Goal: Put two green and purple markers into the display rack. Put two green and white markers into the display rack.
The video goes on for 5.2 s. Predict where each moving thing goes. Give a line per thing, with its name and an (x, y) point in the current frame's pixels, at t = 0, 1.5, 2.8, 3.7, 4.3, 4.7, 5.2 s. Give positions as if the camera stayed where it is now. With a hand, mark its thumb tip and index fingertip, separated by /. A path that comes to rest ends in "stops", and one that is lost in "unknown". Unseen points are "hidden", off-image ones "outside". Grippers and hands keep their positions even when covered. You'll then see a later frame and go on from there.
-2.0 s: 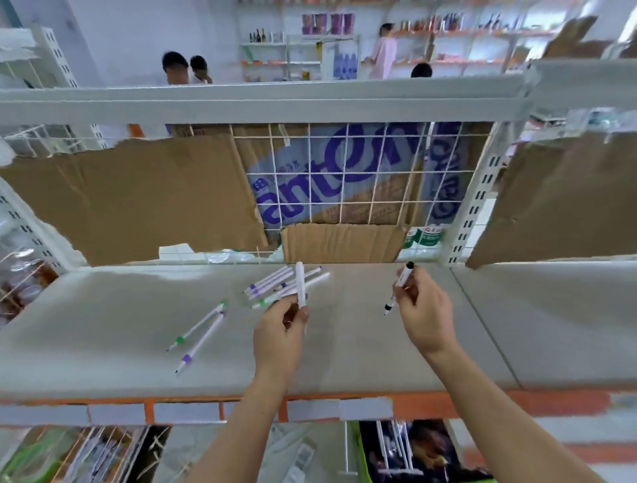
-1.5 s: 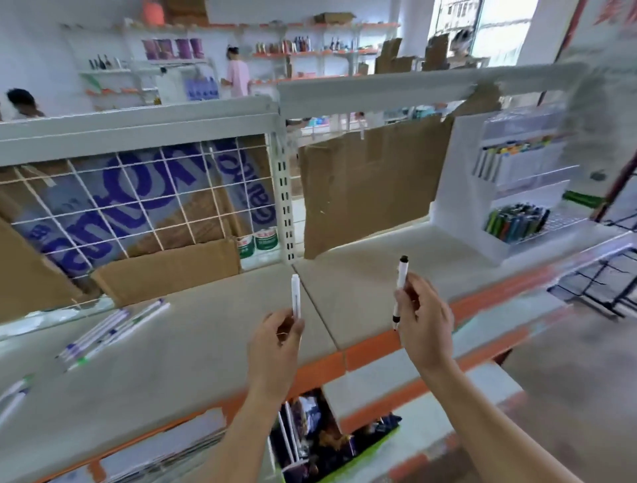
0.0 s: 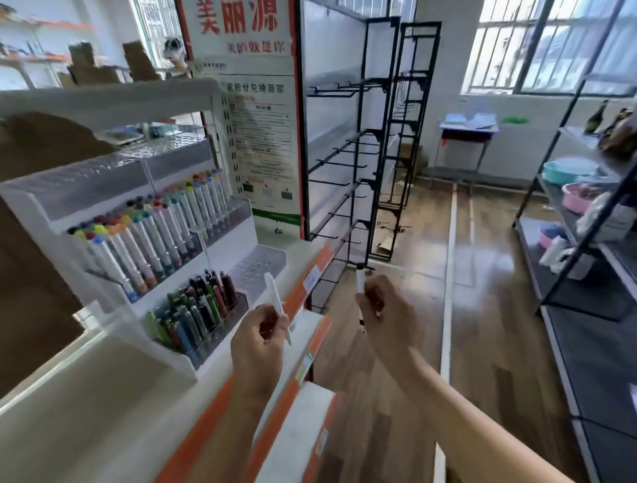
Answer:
white marker: (277, 307) (240, 202) (248, 155) (233, 187) (248, 179) hidden hidden
black-capped marker: (360, 297) (231, 166) (228, 190) (228, 190) (228, 190) hidden hidden
left hand: (283, 317)/(288, 318) (240, 217)/(249, 218) (238, 201)/(233, 197) (221, 216)/(218, 210) (204, 293)/(194, 292) outside unknown
right hand: (360, 296)/(364, 298) (230, 165)/(234, 162) (240, 154)/(244, 156) (232, 189)/(233, 188) (213, 265)/(190, 262) (180, 411)/(115, 405) unknown

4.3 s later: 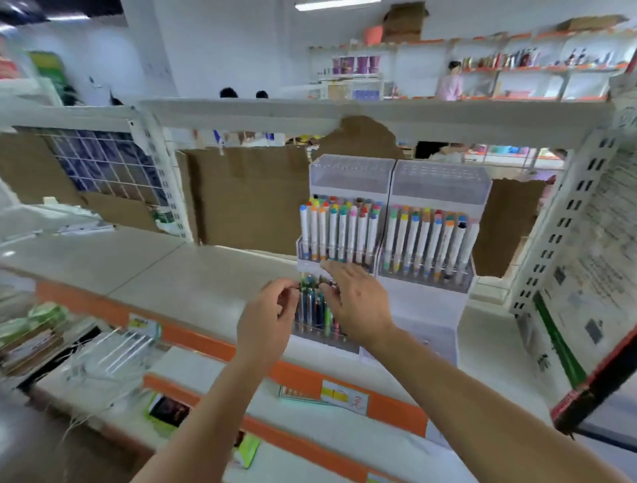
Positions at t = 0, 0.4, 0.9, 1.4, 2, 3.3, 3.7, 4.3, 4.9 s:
green-capped marker: hidden hidden (18, 234) (18, 234) (18, 234) (18, 234) (22, 238) (1, 213) (16, 218)
purple-capped marker: hidden hidden (14, 240) (14, 240) (14, 240) (14, 240) (19, 238) (2, 212) (44, 219)
left hand: (291, 289)/(296, 283) (151, 337)/(141, 322) outside outside outside (13, 235)/(19, 232) (13, 234)/(20, 237) (4, 219)/(1, 224) (15, 223)/(19, 222)
right hand: (321, 282)/(321, 265) (200, 316)/(211, 283) (17, 332)/(42, 298) outside outside/(7, 232) (30, 231)/(28, 229) (25, 232)/(29, 232) (15, 208)/(13, 212) (51, 222)/(50, 219)

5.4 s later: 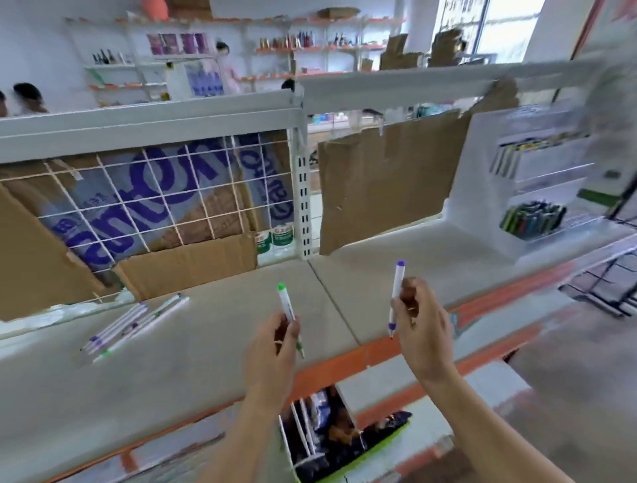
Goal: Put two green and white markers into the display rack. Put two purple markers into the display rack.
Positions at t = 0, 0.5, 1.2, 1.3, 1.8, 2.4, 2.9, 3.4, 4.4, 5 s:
green-capped marker: (290, 317) (457, 291) (545, 229) (555, 224) (581, 190) (560, 167) (558, 169) (596, 143) (562, 160) (569, 158)
purple-capped marker: (395, 298) (562, 298) outside outside (631, 166) (576, 145) (552, 162) (561, 160) stops
left hand: (294, 319)/(296, 335) (460, 294)/(462, 308) (548, 233)/(557, 231) (558, 227)/(566, 227) (581, 192)/(594, 195) (564, 173)/(572, 176) (568, 172)/(565, 174) (581, 168)/(580, 162) (569, 174)/(562, 170) (547, 191)/(534, 191)
right hand: (391, 298)/(390, 290) (553, 300)/(565, 302) (631, 241)/outside outside (628, 165)/(630, 166) (571, 147)/(582, 144) (552, 166)/(555, 163) (597, 134)/(599, 138) (561, 155)/(568, 156) (567, 170)/(547, 168)

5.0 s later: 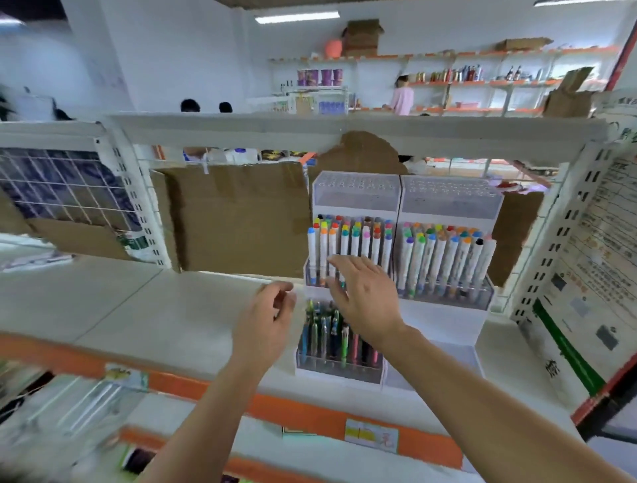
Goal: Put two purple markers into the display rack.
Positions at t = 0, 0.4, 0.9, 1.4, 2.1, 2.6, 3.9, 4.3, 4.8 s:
green-capped marker: hidden hidden hidden hidden (11, 263) (11, 263) (21, 245) (52, 251) (87, 283)
white marker: hidden hidden hidden hidden (53, 267) (53, 267) (47, 241) (69, 258) (82, 300)
left hand: (293, 290)/(295, 285) (155, 330)/(142, 310) outside outside outside outside (12, 252)/(7, 254) (37, 257)/(42, 258) (74, 290)/(60, 293)
right hand: (330, 271)/(331, 261) (177, 324)/(188, 291) (5, 353)/(34, 317) outside/(1, 294) outside/(19, 260) (47, 264)/(49, 254) (45, 235)/(41, 239) (64, 253)/(74, 250) (80, 305)/(84, 302)

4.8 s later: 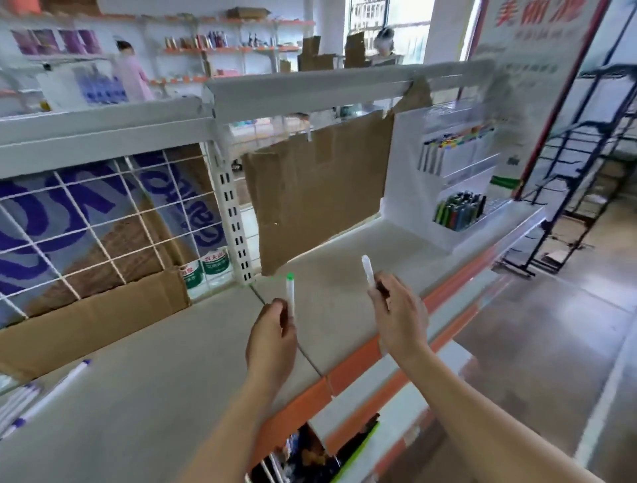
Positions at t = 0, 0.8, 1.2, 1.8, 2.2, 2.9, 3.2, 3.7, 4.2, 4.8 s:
green-capped marker: (291, 302) (497, 256) (494, 199) (486, 166) (485, 158) (484, 157) (485, 158) (495, 150) (496, 138) (493, 147)
white marker: (371, 282) (579, 255) (554, 197) (524, 145) (499, 130) (482, 141) (480, 149) (488, 146) stops
left hand: (288, 317)/(292, 322) (498, 270)/(506, 271) (495, 211)/(501, 213) (487, 174)/(491, 174) (485, 167)/(491, 164) (484, 166)/(489, 161) (486, 166)/(489, 161) (491, 164)/(494, 159) (487, 163)/(489, 157) (482, 169)/(477, 164)
right hand: (374, 286)/(369, 284) (577, 261)/(582, 261) (550, 202)/(554, 202) (521, 146)/(524, 148) (498, 132)/(498, 132) (481, 142)/(481, 141) (478, 150)/(481, 150) (492, 151)/(495, 150) (489, 134)/(495, 134) (488, 146)/(487, 140)

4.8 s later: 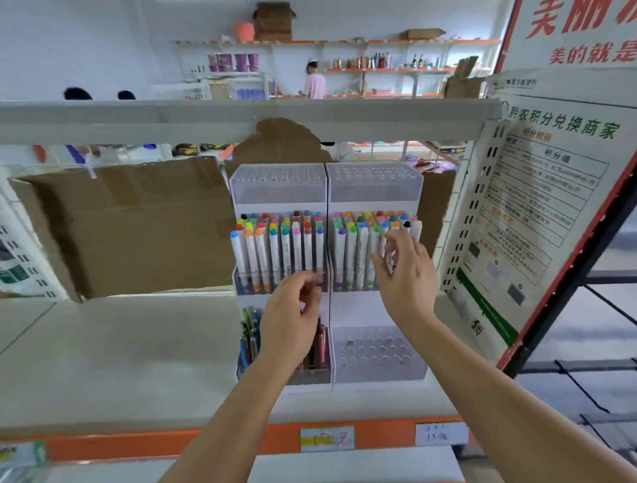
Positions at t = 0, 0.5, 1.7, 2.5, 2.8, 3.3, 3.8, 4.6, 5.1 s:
left hand: (317, 286)/(321, 275) (176, 343)/(171, 330) outside outside outside outside outside outside outside
right hand: (374, 251)/(382, 239) (209, 337)/(207, 302) outside outside outside outside outside outside outside

